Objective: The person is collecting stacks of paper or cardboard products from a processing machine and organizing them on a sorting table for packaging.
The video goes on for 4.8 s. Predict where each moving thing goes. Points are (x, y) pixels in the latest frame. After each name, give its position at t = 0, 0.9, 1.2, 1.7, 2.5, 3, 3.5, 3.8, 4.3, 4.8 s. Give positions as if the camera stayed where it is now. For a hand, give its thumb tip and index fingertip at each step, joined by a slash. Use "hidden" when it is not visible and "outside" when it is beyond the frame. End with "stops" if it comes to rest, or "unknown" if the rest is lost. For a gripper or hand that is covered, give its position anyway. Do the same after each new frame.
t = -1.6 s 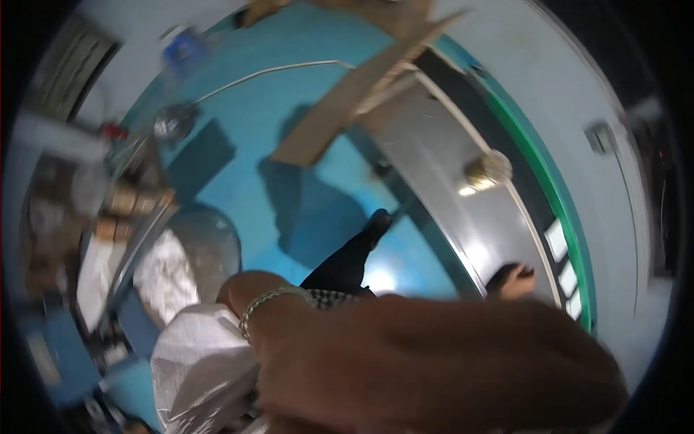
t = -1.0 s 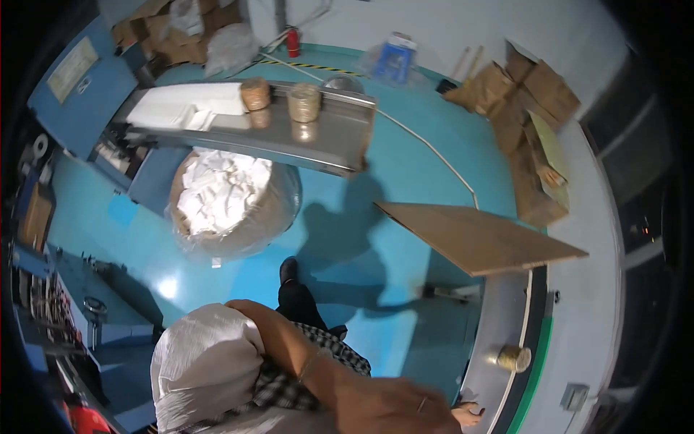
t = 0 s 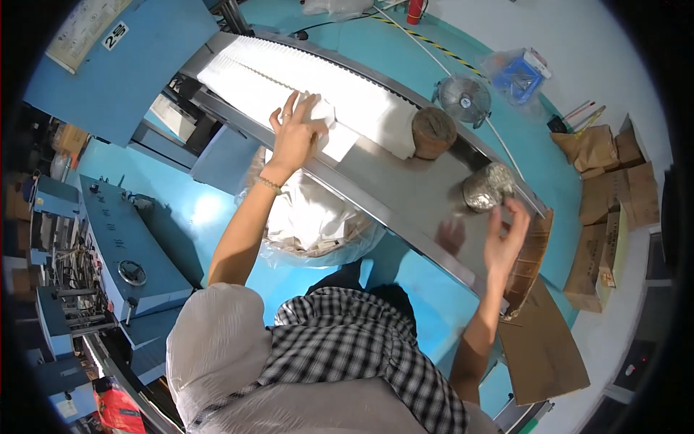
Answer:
silver tape-wrapped weight: (488, 187) (488, 187) (488, 187) (468, 201) (321, 132) stops
brown tape-wrapped weight: (433, 132) (433, 132) (433, 132) (433, 132) (432, 125) (520, 201) stops
long row of folded white paper: (331, 92) (331, 92) (331, 92) (331, 92) (331, 92) (331, 92) (339, 96) (344, 95) (385, 113) (411, 127)
left hand: (311, 133)/(324, 131) (322, 153)/(311, 137) (312, 141)/(308, 137) (308, 146)/(300, 146) (420, 168)/(404, 121) (416, 162)/(407, 104) (262, 57)/(244, 53) (264, 56)/(249, 59) (316, 64)/(285, 56) (352, 93)/(322, 69)
right hand: (496, 211)/(508, 199) (333, 136)/(326, 132) (357, 131)/(350, 123) (468, 222)/(489, 181) (414, 124)/(423, 103) (432, 148)/(436, 145) (408, 138)/(414, 140) (417, 134)/(417, 141) (463, 162)/(462, 166) (455, 187)/(499, 181)

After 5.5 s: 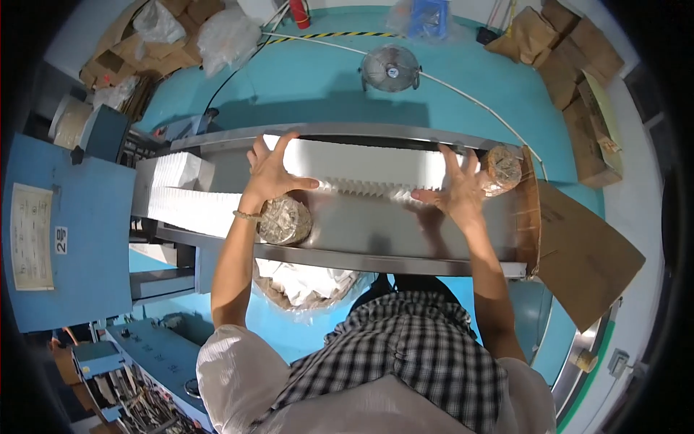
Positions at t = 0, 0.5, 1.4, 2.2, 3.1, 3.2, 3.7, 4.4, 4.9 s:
long row of folded white paper: (367, 167) (398, 172) (550, 432) (539, 416) (561, 408) (558, 404) (562, 406) stops
left hand: (313, 189)/(295, 136) (282, 177)/(264, 127) (556, 404)/(578, 403) (557, 393)/(567, 374) outside/(550, 432) outside/(544, 429) (536, 432)/(546, 428) (540, 430)/(548, 426) (541, 429)/(549, 423)
right hand: (419, 195)/(444, 148) (433, 213)/(466, 170) outside outside outside/(531, 430) (531, 432)/(526, 431) (541, 430)/(535, 425) stops

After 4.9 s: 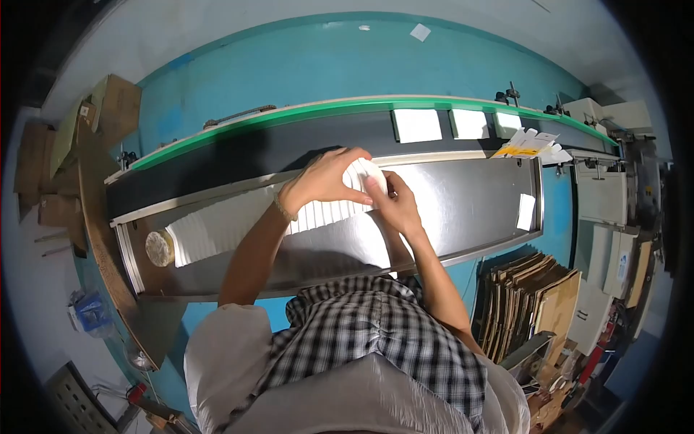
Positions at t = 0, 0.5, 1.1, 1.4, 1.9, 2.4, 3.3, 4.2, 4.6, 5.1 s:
long row of folded white paper: (269, 214) (265, 217) (264, 217) (259, 219) (258, 218) (257, 217) (257, 220) (244, 225) stops
folded white paper pack: (373, 180) (396, 138) (450, 130) (450, 130) (450, 130) (450, 130) (450, 130) (450, 130) hidden hidden
folded white paper pack: hidden hidden (383, 157) (518, 135) stops
folded white paper pack: hidden hidden hidden (359, 183) (365, 184) (390, 131) (456, 126) (486, 128) stops
folded white paper pack: hidden hidden hidden hidden hidden hidden hidden (289, 210) (266, 203) (425, 131)
left hand: (367, 201)/(368, 158) (361, 205)/(362, 163) (358, 208)/(355, 167) (351, 209)/(351, 164) (348, 209)/(346, 162) (347, 208)/(342, 167) (340, 214)/(334, 172) (328, 217)/(329, 169) (323, 218)/(321, 174) (321, 213)/(318, 172)
right hand: (375, 174)/(379, 174) (396, 157)/(391, 164) (392, 156)/(387, 160) (357, 179)/(359, 179) (361, 188)/(362, 195) (383, 152)/(376, 160) (439, 138)/(453, 143) (331, 184)/(340, 181) (327, 188)/(342, 187) (350, 165)/(349, 173)

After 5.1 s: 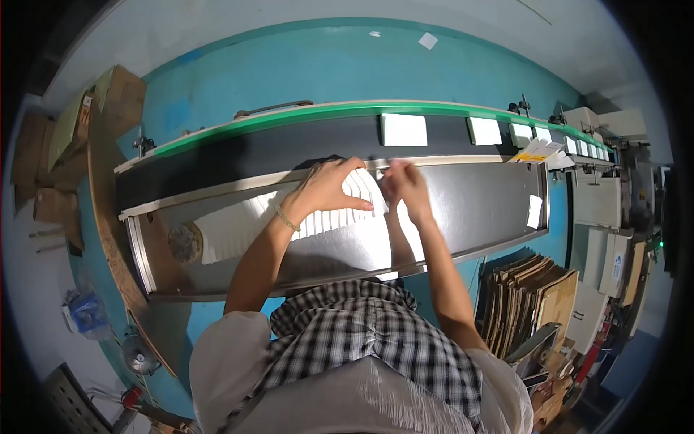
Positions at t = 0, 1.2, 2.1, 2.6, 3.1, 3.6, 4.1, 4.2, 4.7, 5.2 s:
long row of folded white paper: (284, 216) (280, 217) (272, 220) (270, 220) (271, 220) (261, 223) (265, 222) (265, 224) (261, 221) (259, 220)
folded white paper pack: hidden (389, 160) (529, 130) (529, 130) (529, 130) (529, 130) (529, 130) (529, 130) hidden hidden
folded white paper pack: hidden hidden (337, 190) (483, 115) stops
folded white paper pack: hidden hidden hidden hidden (354, 143) (438, 113) stops
folded white paper pack: hidden hidden hidden hidden hidden (329, 204) (374, 117) (387, 116) stops
folded white paper pack: hidden hidden hidden hidden hidden hidden hidden hidden (306, 188) (341, 123)
left hand: (367, 207)/(362, 166) (365, 210)/(358, 170) (352, 210)/(349, 169) (347, 213)/(342, 173) (343, 215)/(338, 177) (333, 222)/(327, 183) (331, 221)/(325, 185) (331, 222)/(327, 185) (323, 225)/(325, 179) (326, 220)/(320, 182)
right hand: (393, 162)/(387, 171) (394, 166)/(391, 169) (353, 189)/(358, 185) (357, 167)/(359, 171) (371, 147)/(369, 156) (349, 207)/(351, 201) (369, 131)/(367, 142) (377, 151)/(370, 162) (337, 198)/(339, 206) (382, 142)/(378, 152)

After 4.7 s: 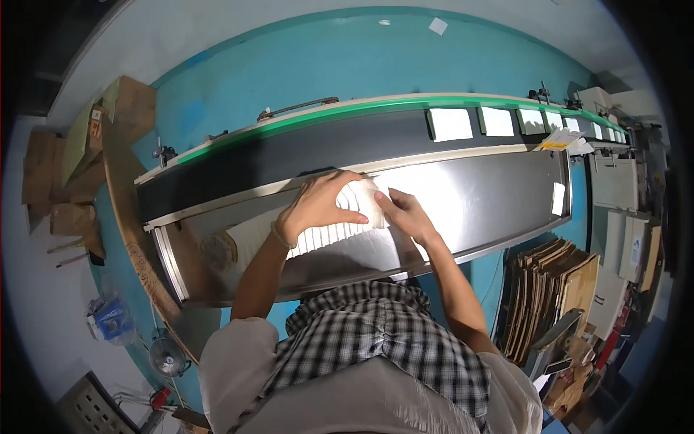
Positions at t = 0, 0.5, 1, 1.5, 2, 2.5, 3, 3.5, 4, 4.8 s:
long row of folded white paper: (299, 224) (297, 222) (293, 224) (294, 227) (291, 226) (288, 226) (287, 226) (275, 227) (271, 227) (266, 226)
folded white paper pack: (375, 203) (391, 128) (486, 130) (486, 130) (486, 130) (486, 130) (486, 130) (486, 130) hidden hidden
folded white paper pack: hidden hidden (343, 206) (407, 139) (407, 139) (407, 139) (407, 139) (407, 139) (407, 139) hidden
folded white paper pack: hidden hidden hidden (316, 213) (390, 140) stops
folded white paper pack: hidden hidden hidden hidden (301, 159) (338, 151) stops
folded white paper pack: hidden hidden hidden hidden hidden (295, 212) (320, 157) (286, 160) stops
folded white paper pack: hidden hidden hidden hidden hidden hidden hidden (260, 221) (312, 156) (312, 156)
folded white paper pack: hidden hidden hidden hidden hidden hidden hidden hidden (264, 217) (297, 157)
left hand: (364, 224)/(361, 177) (366, 219)/(357, 180) (353, 225)/(349, 186) (349, 222)/(345, 178) (349, 221)/(339, 186) (348, 218)/(340, 178) (336, 224)/(328, 183) (321, 225)/(312, 180) (314, 226)/(304, 178) (306, 225)/(296, 183)
right hand: (376, 196)/(376, 203) (415, 137)/(411, 146) (370, 206)/(374, 201) (353, 189)/(354, 194) (359, 148)/(356, 152) (347, 183)/(354, 176) (362, 149)/(361, 157) (334, 193)/(337, 190) (322, 188)/(325, 193) (312, 197)/(318, 203)

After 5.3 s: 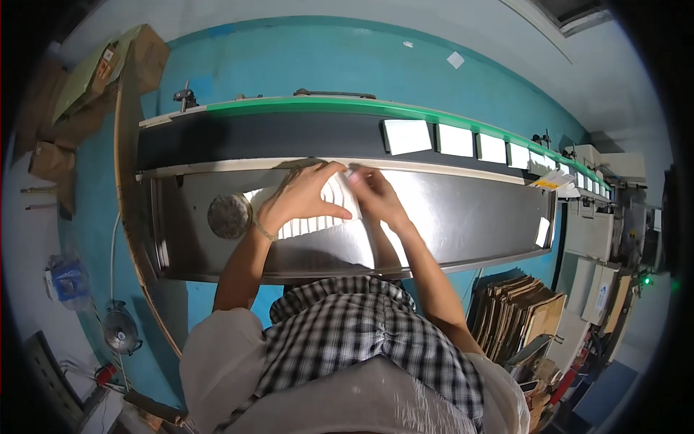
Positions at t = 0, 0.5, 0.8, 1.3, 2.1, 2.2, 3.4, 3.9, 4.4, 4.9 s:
long row of folded white paper: (300, 208) (293, 209) (288, 210) (284, 209) (274, 207) (273, 206) (279, 205) (295, 189) stops
folded white paper pack: hidden (370, 149) (471, 142) (471, 142) (471, 142) (471, 142) hidden hidden hidden hidden
folded white paper pack: hidden hidden (328, 192) (428, 134) (428, 134) (428, 134) (428, 134) hidden hidden hidden
folded white paper pack: hidden hidden hidden hidden (289, 186) (292, 185) (465, 133) stops
folded white paper pack: hidden hidden hidden hidden hidden hidden (317, 209) (392, 128) stops
folded white paper pack: hidden hidden hidden hidden hidden hidden hidden (326, 186) (379, 126) (379, 126)
left hand: (348, 215)/(343, 171) (336, 215)/(332, 174) (329, 215)/(327, 166) (321, 214)/(317, 174) (303, 217)/(301, 176) (302, 216)/(300, 176) (306, 219)/(268, 184) (319, 201)/(286, 169) (318, 200)/(288, 168) (319, 205)/(282, 165)
right hand: (352, 177)/(357, 171) (376, 155)/(371, 163) (322, 189)/(333, 175) (346, 162)/(343, 170) (308, 193)/(313, 194) (311, 194)/(316, 194) (315, 210)/(320, 201) (324, 180)/(327, 180) (349, 166)/(347, 172) (358, 161)/(354, 164)

